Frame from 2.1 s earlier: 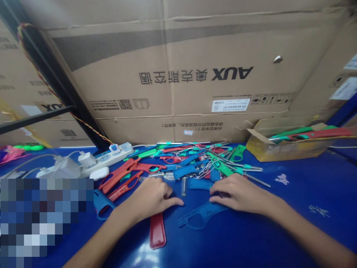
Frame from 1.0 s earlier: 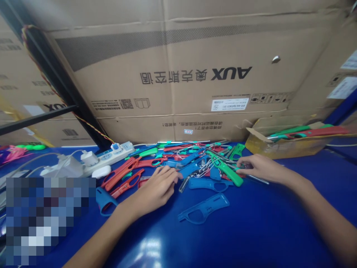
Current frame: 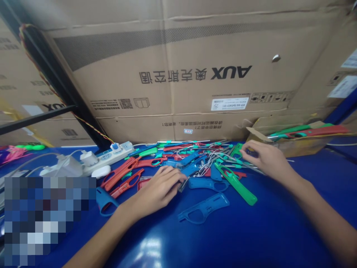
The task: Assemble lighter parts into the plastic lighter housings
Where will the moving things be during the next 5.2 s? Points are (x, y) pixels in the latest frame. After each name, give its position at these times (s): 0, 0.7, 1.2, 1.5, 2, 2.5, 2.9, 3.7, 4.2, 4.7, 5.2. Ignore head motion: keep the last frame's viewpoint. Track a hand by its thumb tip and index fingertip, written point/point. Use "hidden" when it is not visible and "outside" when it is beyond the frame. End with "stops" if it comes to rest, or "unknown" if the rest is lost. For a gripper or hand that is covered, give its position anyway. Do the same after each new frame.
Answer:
metal nozzle tube with green collar and wires: (247, 153) (236, 158) (257, 141) (242, 153) (200, 187) (196, 192) (199, 193) (198, 186) (198, 187) (199, 191) (199, 190)
small translucent gas tank: (183, 185) (182, 185) (182, 186) (183, 185) (190, 191) (186, 194) (188, 193) (186, 187) stops
green lighter housing half: (239, 187) (240, 186) (244, 190) (236, 175) stops
left hand: (179, 185)/(188, 185) (180, 186)/(189, 184) (181, 187)/(189, 185) (181, 186)/(191, 182) (197, 201)/(200, 186) (194, 196)/(198, 189) (194, 195)/(199, 192) (191, 190)/(196, 186) (191, 190)/(197, 186) (191, 191)/(196, 188) (191, 190)/(194, 188)
right hand: (241, 152)/(243, 154) (229, 158)/(228, 156) (254, 139)/(256, 134) (236, 153)/(233, 149) (215, 185)/(205, 186) (202, 198)/(201, 192) (201, 203)/(202, 195) (205, 193)/(204, 186) (205, 193)/(200, 187) (206, 198)/(205, 194) (206, 198)/(203, 196)

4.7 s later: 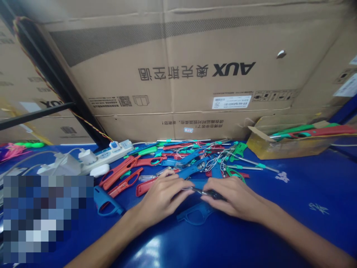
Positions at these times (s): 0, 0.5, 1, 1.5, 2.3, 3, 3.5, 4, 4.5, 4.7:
metal nozzle tube with green collar and wires: (199, 191) (198, 191) (199, 194) (201, 194) (204, 188) (201, 157) (175, 170) (163, 199) (158, 215) (158, 214)
small translucent gas tank: (187, 188) (186, 188) (191, 195) hidden hidden hidden hidden hidden hidden hidden
left hand: (190, 191)/(195, 189) (190, 190)/(194, 188) (195, 199)/(201, 192) (195, 197)/(203, 190) (192, 190)/(197, 187) (187, 180)/(189, 183) (190, 188)/(191, 188) (191, 187)/(192, 178) (194, 193)/(201, 187) (194, 197)/(202, 186)
right hand: (205, 199)/(204, 195) (206, 199)/(202, 197) (204, 200)/(201, 196) (202, 202)/(201, 196) (210, 192)/(207, 177) (205, 200)/(195, 174) (204, 210)/(188, 186) (202, 212)/(186, 192) (208, 190)/(197, 173) (206, 196)/(195, 187)

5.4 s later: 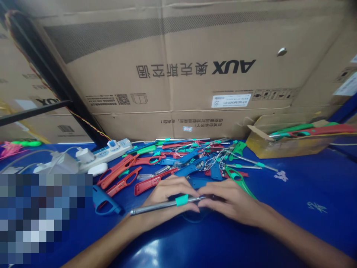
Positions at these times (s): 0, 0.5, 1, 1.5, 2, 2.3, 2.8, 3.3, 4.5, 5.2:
blue lighter housing half: (196, 214) (196, 214) (196, 214) (196, 214) (196, 214) (196, 214) (199, 209) (202, 189) stops
metal nozzle tube with green collar and wires: (161, 205) (166, 212) (185, 186) (185, 186) (182, 192) (193, 185) (197, 179) (189, 181) stops
left hand: (201, 214)/(202, 199) (202, 224)/(194, 198) (192, 194)/(190, 177) (188, 193)/(192, 185) (191, 199)/(194, 183) (187, 192)/(199, 182) (183, 188)/(197, 178) (185, 189)/(192, 181) stops
right hand: (202, 205)/(195, 199) (204, 201)/(198, 195) (209, 189)/(208, 186) (209, 190)/(205, 183) (206, 198)/(198, 191) (211, 185)/(203, 167) (211, 216)/(210, 198) (213, 194)/(212, 186) (211, 185)/(207, 179) (211, 187)/(212, 186)

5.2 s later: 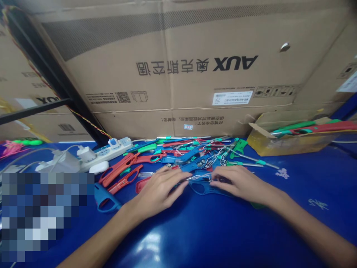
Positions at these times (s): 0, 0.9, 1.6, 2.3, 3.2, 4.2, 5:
left hand: (185, 185)/(192, 178) (189, 192)/(197, 185) (185, 185)/(192, 176) (186, 184)/(190, 178) (185, 186)/(191, 182) (188, 194)/(193, 190) (186, 190)/(191, 183)
right hand: (212, 184)/(213, 184) (212, 186)/(213, 188) (212, 183)/(208, 179) (213, 181)/(207, 174) (212, 183)/(208, 179) (212, 185)/(209, 184) (212, 186)/(210, 186)

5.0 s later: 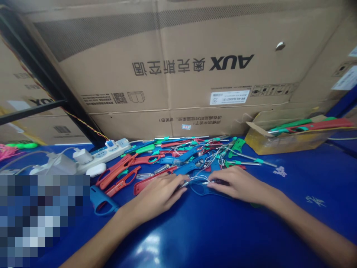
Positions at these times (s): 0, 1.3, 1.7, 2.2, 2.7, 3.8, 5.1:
blue lighter housing half: (202, 187) (201, 188) (202, 190) (202, 192) (203, 193) stops
left hand: (184, 190)/(189, 183) (185, 187)/(191, 185) (186, 189)/(192, 186) (187, 190)/(192, 188) stops
right hand: (210, 185)/(208, 186) (212, 196)/(211, 195) (212, 194)/(213, 193) (212, 195)/(215, 194) (213, 195)/(215, 195) (213, 199)/(215, 198) (212, 193)/(216, 195)

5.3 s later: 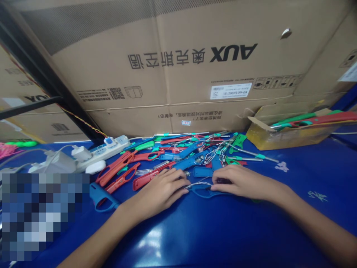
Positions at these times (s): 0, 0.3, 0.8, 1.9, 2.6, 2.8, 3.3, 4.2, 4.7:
right hand: (213, 190)/(217, 191) (213, 190)/(217, 191) (212, 190)/(217, 191) (212, 189)/(217, 190) (213, 184)/(218, 188) (212, 183)/(218, 187) (214, 190)/(220, 191) (218, 197)/(219, 198) (216, 198)/(220, 197)

